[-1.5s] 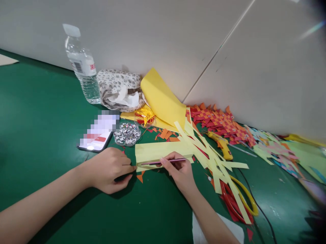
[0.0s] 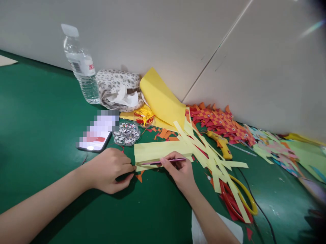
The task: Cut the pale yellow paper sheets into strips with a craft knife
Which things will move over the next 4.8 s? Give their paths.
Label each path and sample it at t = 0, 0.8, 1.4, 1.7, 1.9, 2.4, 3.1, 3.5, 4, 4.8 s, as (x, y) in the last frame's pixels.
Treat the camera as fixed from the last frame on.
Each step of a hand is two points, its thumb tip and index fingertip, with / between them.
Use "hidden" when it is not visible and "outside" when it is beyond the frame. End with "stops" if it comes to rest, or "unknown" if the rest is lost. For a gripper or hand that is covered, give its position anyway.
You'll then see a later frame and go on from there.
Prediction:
purple craft knife: (168, 161) (169, 161) (166, 162) (170, 160) (171, 161) (171, 161) (189, 158) (185, 159) (196, 158) (203, 160)
right hand: (165, 160)/(167, 168) (166, 159)/(168, 167) (163, 163)/(164, 168) (167, 160)/(170, 167) (168, 159)/(170, 167) (167, 160)/(169, 166) (189, 155)/(191, 163) (186, 157)/(189, 164) (198, 155)/(199, 163) (204, 156)/(206, 164)

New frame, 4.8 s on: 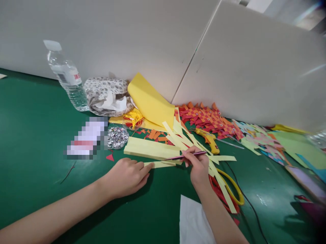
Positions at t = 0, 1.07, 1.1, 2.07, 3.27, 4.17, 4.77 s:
purple craft knife: (187, 156) (175, 157) (174, 157) (178, 158) (185, 153) (180, 154) (185, 155)
folded pale yellow paper sheet: (152, 149) (156, 123) (152, 116) (126, 144) (150, 152) (153, 150) (154, 150)
left hand: (150, 176)/(156, 168) (132, 141)/(131, 143) (132, 139)/(130, 141) unknown
right hand: (187, 152)/(189, 160) (175, 154)/(175, 160) (174, 154)/(174, 160) (167, 166)/(174, 163) (176, 156)/(182, 151) (187, 152)/(177, 158) (190, 153)/(182, 158)

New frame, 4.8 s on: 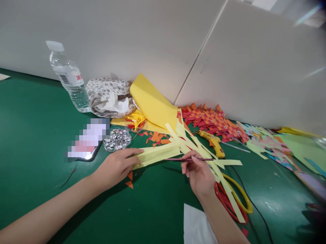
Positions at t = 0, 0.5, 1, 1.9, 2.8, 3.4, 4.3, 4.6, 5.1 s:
purple craft knife: (190, 160) (183, 158) (172, 157) (202, 151) (175, 157) (186, 156) (208, 154) (207, 153) (172, 156)
folded pale yellow paper sheet: (156, 154) (156, 156) (153, 158) stops
left hand: (135, 163)/(142, 168) (141, 166)/(145, 163) (140, 166)/(145, 165) (139, 165)/(144, 165) (136, 163)/(142, 163) stops
right hand: (195, 157)/(187, 162) (184, 156)/(182, 162) (169, 155)/(173, 161) (200, 149)/(205, 154) (172, 156)/(175, 161) (186, 153)/(190, 159) (207, 152)/(212, 157) (205, 150)/(210, 158) (171, 154)/(175, 160)

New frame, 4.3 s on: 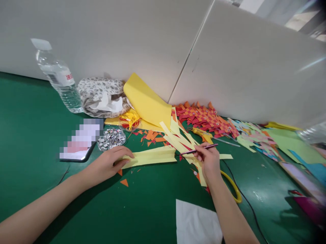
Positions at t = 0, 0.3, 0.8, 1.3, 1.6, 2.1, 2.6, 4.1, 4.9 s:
purple craft knife: (200, 149) (198, 148) (166, 153) (187, 152) (198, 151) (173, 154) (171, 153) (187, 152) (196, 151)
right hand: (199, 147)/(204, 152) (197, 146)/(202, 153) (165, 151)/(168, 157) (186, 149)/(192, 155) (198, 148)/(203, 153) (171, 152)/(175, 157) (168, 151)/(173, 156) (187, 149)/(191, 156) (194, 149)/(199, 154)

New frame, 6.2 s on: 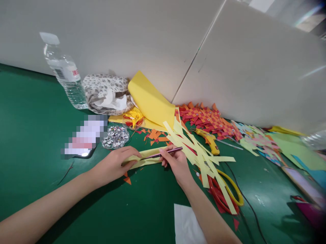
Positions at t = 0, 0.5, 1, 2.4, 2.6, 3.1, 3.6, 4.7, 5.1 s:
purple craft knife: (165, 153) (178, 150) (192, 149) (182, 152) (167, 155) (175, 152) (177, 154) (165, 154) (176, 152)
left hand: (137, 162)/(143, 162) (137, 162)/(143, 161) (137, 162)/(143, 161) (138, 162)/(143, 158) stops
right hand: (164, 151)/(167, 156) (179, 148)/(183, 153) (189, 147)/(194, 153) (179, 150)/(184, 156) (163, 154)/(168, 159) (172, 150)/(177, 156) (175, 152)/(181, 159) (162, 155)/(167, 159) (174, 151)/(178, 156)

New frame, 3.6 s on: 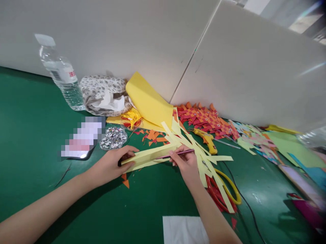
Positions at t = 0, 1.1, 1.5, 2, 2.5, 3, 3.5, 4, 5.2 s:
purple craft knife: (175, 155) (163, 155) (173, 152) (164, 156) (171, 154) (189, 154) (175, 178) (180, 220) (202, 190)
white tissue: (184, 230) (184, 230) (184, 230) (184, 230) (184, 230) (184, 230) (184, 230) (184, 230) (206, 233)
right hand: (173, 153)/(179, 159) (159, 155)/(165, 159) (172, 151)/(176, 156) (159, 157)/(165, 161) (167, 153)/(173, 158) (186, 151)/(189, 159) (176, 176)/(177, 178) (157, 235)/(150, 232) (195, 196)/(192, 187)

